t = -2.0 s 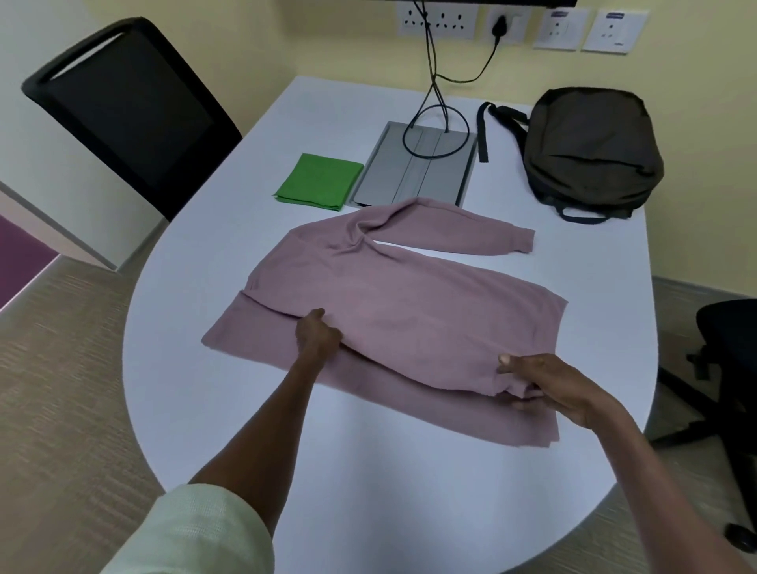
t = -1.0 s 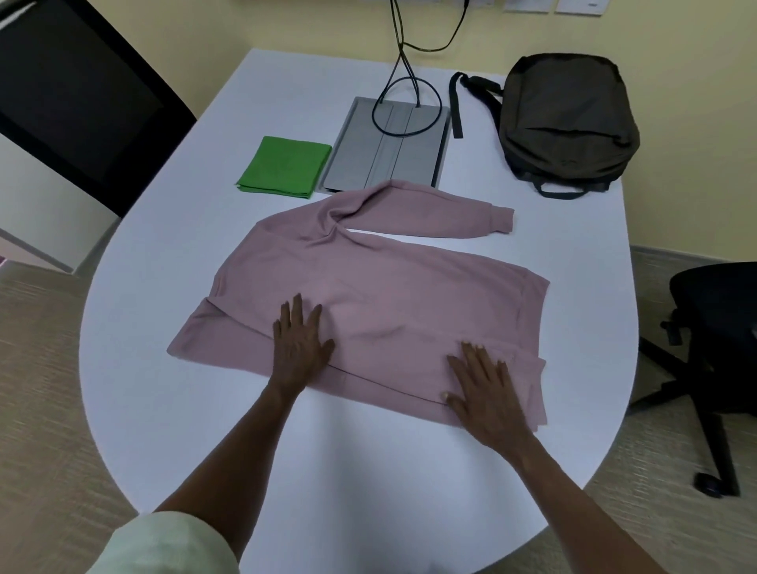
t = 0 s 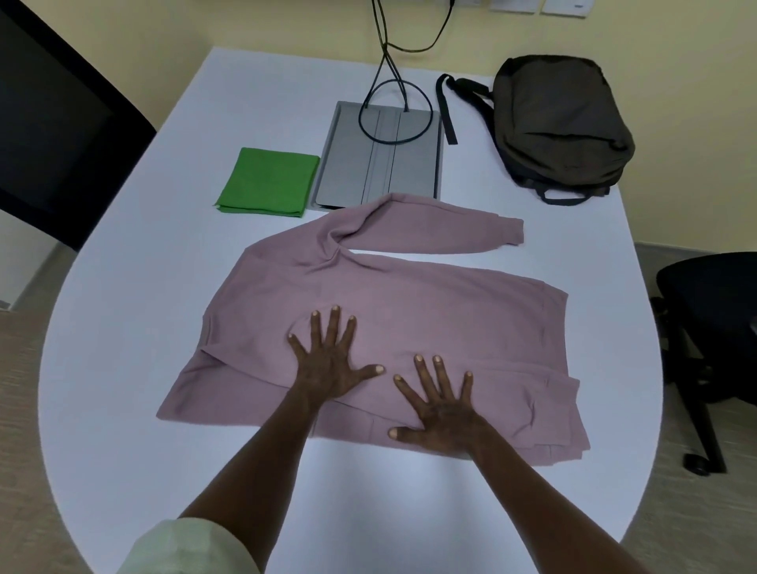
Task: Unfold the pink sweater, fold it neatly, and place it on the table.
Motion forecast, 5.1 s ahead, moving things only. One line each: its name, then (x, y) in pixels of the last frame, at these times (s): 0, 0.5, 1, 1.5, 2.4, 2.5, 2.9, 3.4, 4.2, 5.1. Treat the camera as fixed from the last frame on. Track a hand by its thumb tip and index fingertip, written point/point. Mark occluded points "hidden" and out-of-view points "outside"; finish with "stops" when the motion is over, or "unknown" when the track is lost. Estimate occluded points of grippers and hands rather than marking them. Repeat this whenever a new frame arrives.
pink sweater: (381, 331) (390, 340) (385, 340) (383, 346) (386, 378) (382, 377) (390, 377) (391, 387) (387, 374) (389, 373)
left hand: (381, 364)/(351, 318) (267, 253)/(258, 242) (258, 244)/(252, 257) (212, 252)/(214, 267) (340, 373)/(310, 330) (335, 373)/(305, 332) (334, 371)/(307, 331) (214, 323)/(197, 342) (239, 277)/(230, 274) (271, 266)/(289, 323)
right hand: (392, 434)/(397, 375) (466, 308)/(460, 304) (485, 283)/(485, 269) (516, 319)/(509, 316) (403, 421)/(406, 373) (403, 414)/(407, 368) (472, 375)/(495, 343) (341, 393)/(352, 334) (375, 332)/(380, 353) (288, 334)/(281, 322)

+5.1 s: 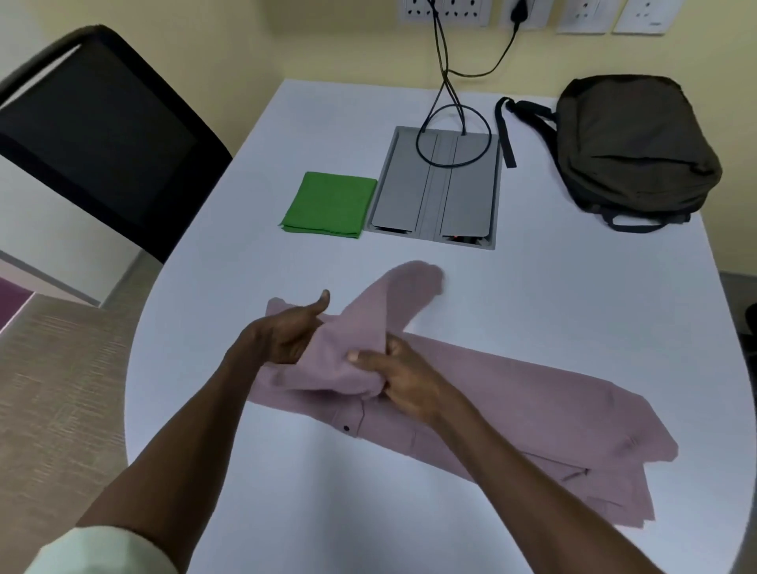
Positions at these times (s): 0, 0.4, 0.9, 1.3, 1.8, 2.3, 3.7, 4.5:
pink sweater: (444, 402) (446, 415) (453, 428) (456, 442) (450, 430) (448, 407) (438, 405) (429, 400)
left hand: (333, 288)/(346, 342) (371, 344)/(364, 311) (363, 331)/(353, 316) (390, 436)/(385, 392) (342, 484)/(327, 466) (318, 352)/(316, 353) (406, 403)/(387, 356) (464, 434)/(443, 377)
right hand: (348, 356)/(341, 343) (390, 373)/(388, 384) (368, 330)/(364, 332) (393, 337)/(394, 341) (512, 358)/(508, 356) (628, 371)/(630, 373) (529, 430)/(553, 385) (615, 430)/(661, 440)

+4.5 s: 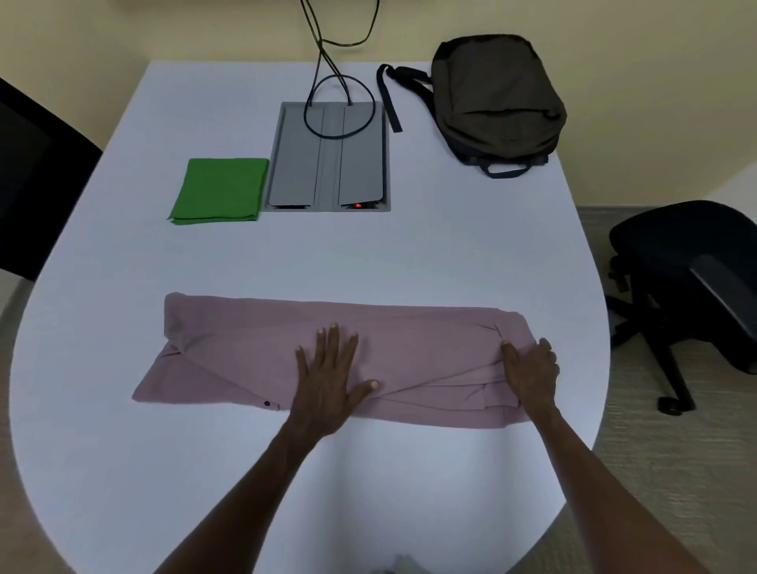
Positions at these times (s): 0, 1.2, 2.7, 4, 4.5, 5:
pink sweater: (343, 359) (352, 358) (322, 368) (285, 358) stops
left hand: (374, 380)/(351, 334) (401, 410)/(379, 375) (312, 377)/(292, 362) (221, 357)/(199, 363) (209, 348)/(199, 363) (285, 339)/(270, 314)
right hand: (503, 346)/(540, 346) (494, 356)/(511, 347) (373, 281)/(385, 254) (278, 396)/(275, 360) (262, 399)/(271, 327) (271, 394)/(301, 321)

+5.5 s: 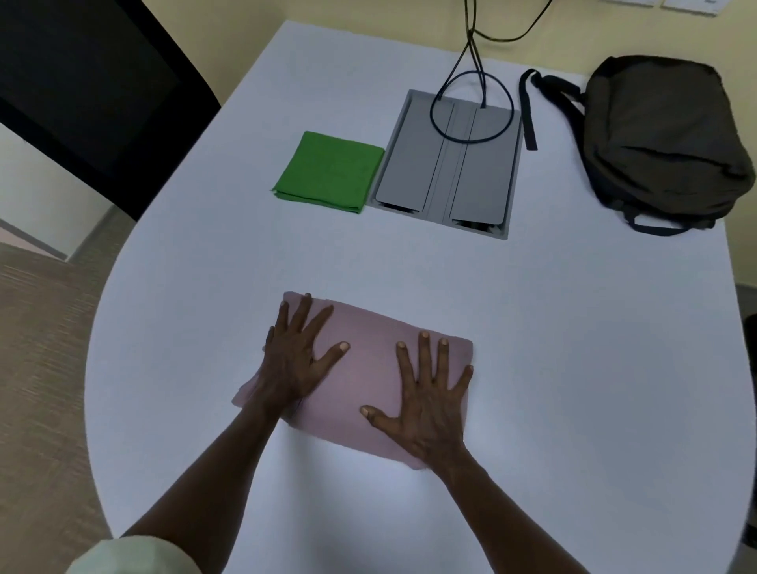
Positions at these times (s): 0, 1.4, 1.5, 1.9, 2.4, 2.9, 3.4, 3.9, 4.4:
pink sweater: (364, 376) (412, 363) (418, 348) (366, 421) (347, 448) (354, 442) (389, 419) (391, 396) (380, 390)
left hand: (344, 343)/(327, 306) (355, 287)/(349, 236) (338, 273)/(353, 211) (306, 449)/(311, 436) (270, 472)/(284, 446) (318, 455)/(284, 461) (353, 434)/(329, 444) (339, 414)/(313, 419) (388, 338)/(351, 327)
right hand: (364, 406)/(404, 347) (414, 343)/(402, 296) (418, 322)/(403, 292) (359, 546)/(344, 491) (374, 384)/(399, 348) (377, 394)/(394, 389) (444, 411)/(449, 395) (435, 387)/(442, 369) (408, 326)/(423, 331)

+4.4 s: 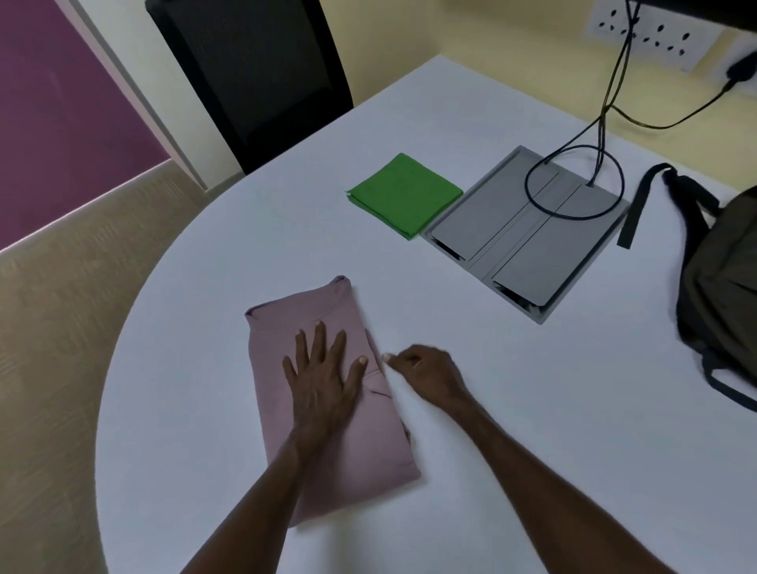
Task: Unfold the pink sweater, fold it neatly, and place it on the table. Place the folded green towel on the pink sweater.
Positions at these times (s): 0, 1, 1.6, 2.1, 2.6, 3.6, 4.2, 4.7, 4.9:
pink sweater: (331, 400) (330, 395) (322, 406) (322, 406) (322, 406) (367, 379) (430, 324) stops
folded green towel: (405, 194) (400, 193) (367, 283) (331, 382) (319, 386) (364, 364) (427, 312) stops
right hand: (384, 356)/(402, 370) (412, 226)/(419, 233) unknown

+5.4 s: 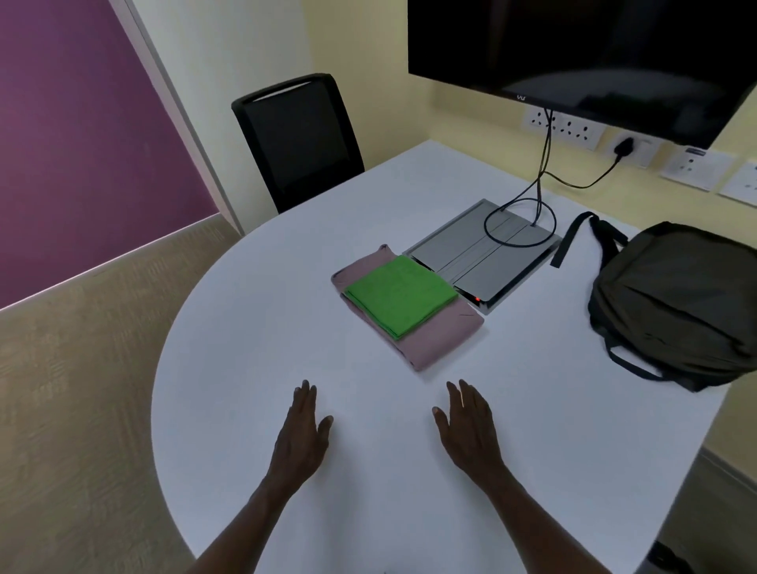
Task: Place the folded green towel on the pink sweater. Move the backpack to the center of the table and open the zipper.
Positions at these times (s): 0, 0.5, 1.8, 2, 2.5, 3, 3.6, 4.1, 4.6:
dark grey backpack: (678, 302) (678, 302) (678, 302) (678, 302) (678, 302) (678, 302) (655, 313) (640, 323) (637, 330)
left hand: (327, 418)/(309, 386) (334, 439)/(309, 401) (606, 480)/(557, 424) (623, 464)/(573, 409) (597, 412)/(554, 367) (581, 379)/(541, 343) (636, 314)/(580, 297) (637, 280)/(588, 292) (638, 286)/(602, 298)
right hand: (441, 410)/(456, 397) (439, 448)/(456, 432) (722, 508)/(747, 464) (727, 490)/(752, 451) (710, 453)/(737, 424) (688, 416)/(712, 401) (714, 355)/(740, 375) (738, 329)/(725, 358) (740, 317)/(737, 333)

